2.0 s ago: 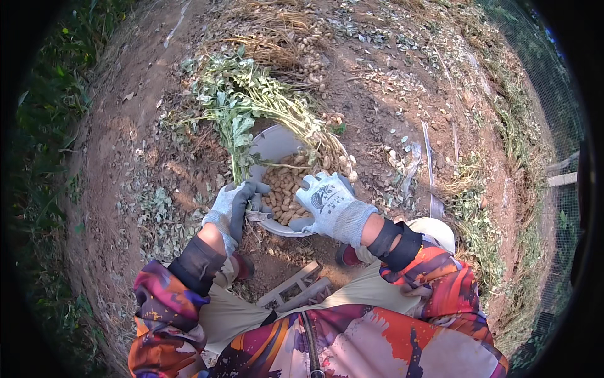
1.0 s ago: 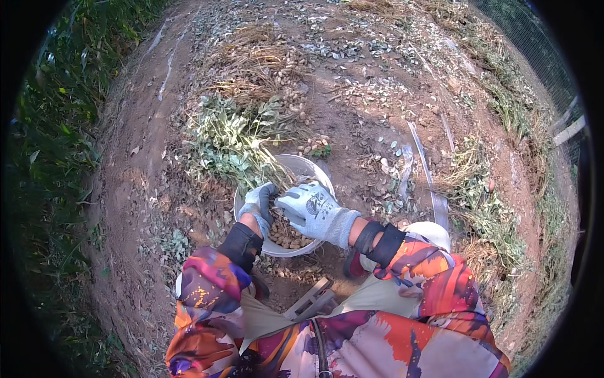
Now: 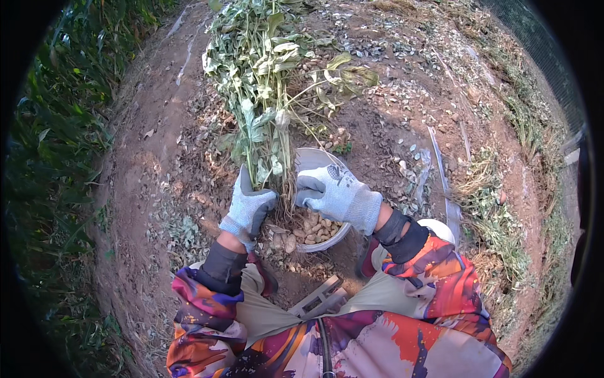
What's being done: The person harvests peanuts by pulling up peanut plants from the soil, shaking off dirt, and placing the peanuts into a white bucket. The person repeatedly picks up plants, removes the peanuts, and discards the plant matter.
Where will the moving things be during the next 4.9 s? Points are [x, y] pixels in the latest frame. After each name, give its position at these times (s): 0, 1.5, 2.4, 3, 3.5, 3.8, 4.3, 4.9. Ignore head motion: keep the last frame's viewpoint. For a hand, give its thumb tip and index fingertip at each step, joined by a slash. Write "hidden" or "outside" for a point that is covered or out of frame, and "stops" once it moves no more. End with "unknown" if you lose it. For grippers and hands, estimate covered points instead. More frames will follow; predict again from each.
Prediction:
leafy peanut plant bunch with roots and pods: [266, 132] [248, 154] [246, 149] [240, 145] [273, 156] [275, 149] [277, 149] [251, 148]
left hand: [274, 195]/[261, 158] [235, 219]/[250, 191] [240, 211]/[232, 173] [234, 199]/[251, 183] [276, 197]/[274, 171] [278, 184]/[281, 169] [285, 190]/[281, 172] [247, 195]/[255, 181]
right hand: [304, 201]/[298, 191] [342, 179]/[328, 161] [269, 217]/[269, 212] [282, 208]/[270, 188] [297, 190]/[297, 185] [294, 182]/[292, 176] [293, 183]/[292, 173] [285, 195]/[287, 187]

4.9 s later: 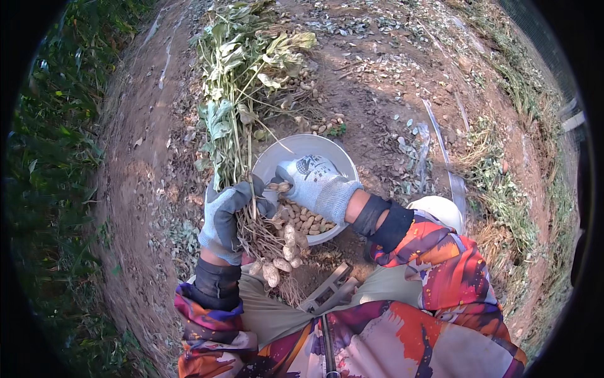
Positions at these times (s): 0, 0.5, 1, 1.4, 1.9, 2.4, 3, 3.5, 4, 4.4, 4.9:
leafy peanut plant bunch with roots and pods: [236, 144] [232, 172] [184, 179] [218, 170] [215, 177] [191, 167] [202, 156] [203, 153] [202, 146] [207, 142] [212, 144]
left hand: [238, 195]/[245, 179] [225, 224]/[246, 203] [182, 231]/[202, 222] [215, 210]/[237, 204] [202, 224]/[228, 210] [188, 206]/[209, 205] [214, 172]/[223, 167] [212, 166]/[221, 154] [218, 171]/[232, 150] [229, 166]/[237, 149] [242, 159]/[230, 147]
right hand: [280, 189]/[281, 180] [298, 215]/[268, 199] [300, 195]/[292, 178] [261, 231]/[246, 212] [309, 192]/[292, 188] [283, 226]/[255, 202] [263, 193]/[258, 179] [270, 184]/[260, 175] [274, 177]/[260, 173] [267, 164]/[265, 164] [289, 157]/[276, 161]

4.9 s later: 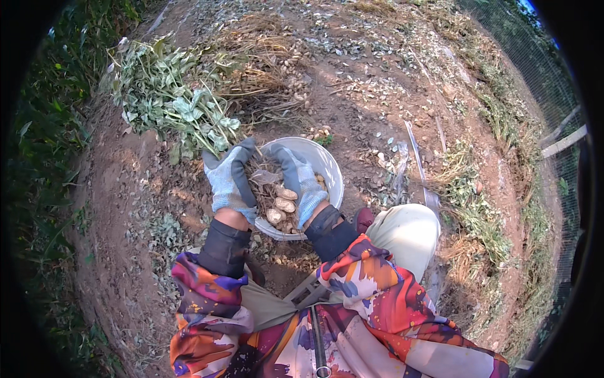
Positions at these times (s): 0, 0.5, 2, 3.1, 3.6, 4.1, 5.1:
leafy peanut plant bunch with roots and pods: [215, 132] [223, 131] [196, 137] [212, 125] [153, 140] [190, 136] [204, 134]
left hand: [241, 148]/[231, 138] [253, 160]/[234, 146] [237, 145]/[202, 136] [246, 143]/[210, 134] [178, 138]/[175, 134] [221, 143]/[192, 142] [221, 155]/[218, 145]
right hand: [283, 152]/[270, 155] [263, 170]/[266, 158] [268, 208]/[269, 196] [264, 201]/[258, 206] [289, 198]/[298, 186] [268, 205]/[278, 195] [263, 201]/[269, 186]

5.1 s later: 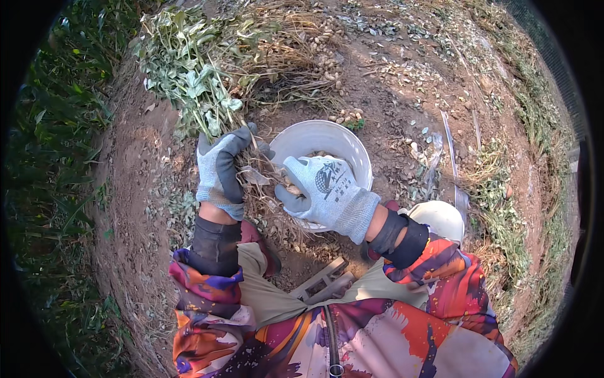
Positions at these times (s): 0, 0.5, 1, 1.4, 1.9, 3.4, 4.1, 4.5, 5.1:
leafy peanut plant bunch with roots and pods: [219, 115] [180, 120] [226, 106] [228, 112] [212, 121] [221, 126] [234, 124] [248, 127] [228, 119]
left hand: [238, 139]/[235, 128] [176, 141]/[191, 126] [216, 136]/[245, 123] [222, 137]/[250, 127] [236, 139]/[242, 133] [222, 141]/[235, 127] [227, 140]/[245, 128] [267, 160]/[260, 161] [232, 147]/[238, 145]
right hand: [282, 193]/[290, 176] [308, 190]/[307, 161] [279, 205]/[276, 191] [285, 205]/[282, 202] [292, 193]/[295, 173] [275, 214]/[271, 157] [287, 213]/[276, 161] [300, 208]/[270, 184] [290, 190]/[275, 168]

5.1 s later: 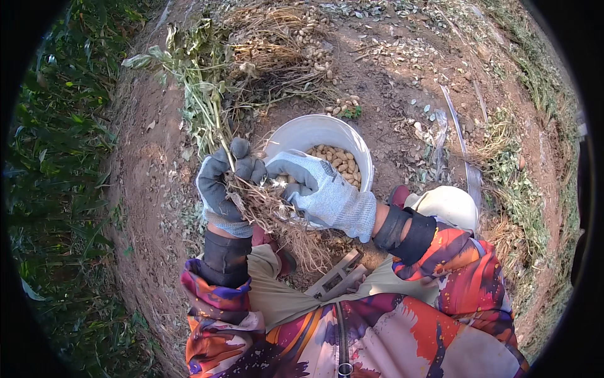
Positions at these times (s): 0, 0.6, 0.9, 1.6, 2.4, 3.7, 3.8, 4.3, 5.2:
leafy peanut plant bunch with roots and pods: [217, 130] [179, 133] [182, 132] [185, 122] [193, 121] [244, 120] [244, 119] [260, 124] [271, 95]
left hand: [225, 156]/[230, 154] [176, 166]/[192, 140] [176, 184]/[193, 154] [172, 194]/[195, 150] [196, 174]/[223, 115] [269, 154]/[283, 142] [267, 155]/[279, 141] [285, 181]/[271, 145] [283, 178]/[281, 155]
right hand: [285, 193]/[267, 172] [323, 159]/[316, 144] [303, 206]/[293, 170] [296, 167]/[296, 147] [278, 210]/[282, 195] [300, 175]/[305, 157] [300, 176]/[306, 156] [325, 164]/[325, 157] [354, 133]/[346, 118]

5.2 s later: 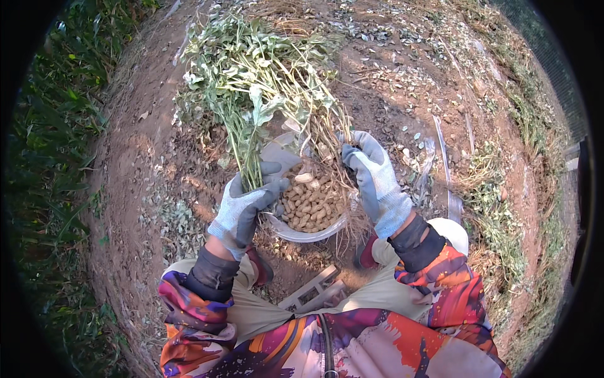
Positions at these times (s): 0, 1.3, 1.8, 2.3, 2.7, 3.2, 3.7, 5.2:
leafy peanut plant bunch with roots and pods: [274, 106] [281, 106] [281, 107] [286, 104] [284, 107] [281, 110] [281, 108] [256, 144]
left hand: [276, 190]/[275, 167] [282, 179]/[290, 178] [286, 173]/[291, 172] [287, 190]/[293, 171] [288, 203]/[291, 165] [292, 184]/[298, 177] [286, 173]/[291, 175] [253, 177]/[263, 169]
right hand: [349, 154]/[343, 138] [365, 137]/[362, 129] [358, 139]/[353, 130] [365, 137]/[363, 130] [364, 138]/[360, 131] [356, 145]/[350, 135] [355, 146]/[351, 136] [322, 171]/[298, 159]

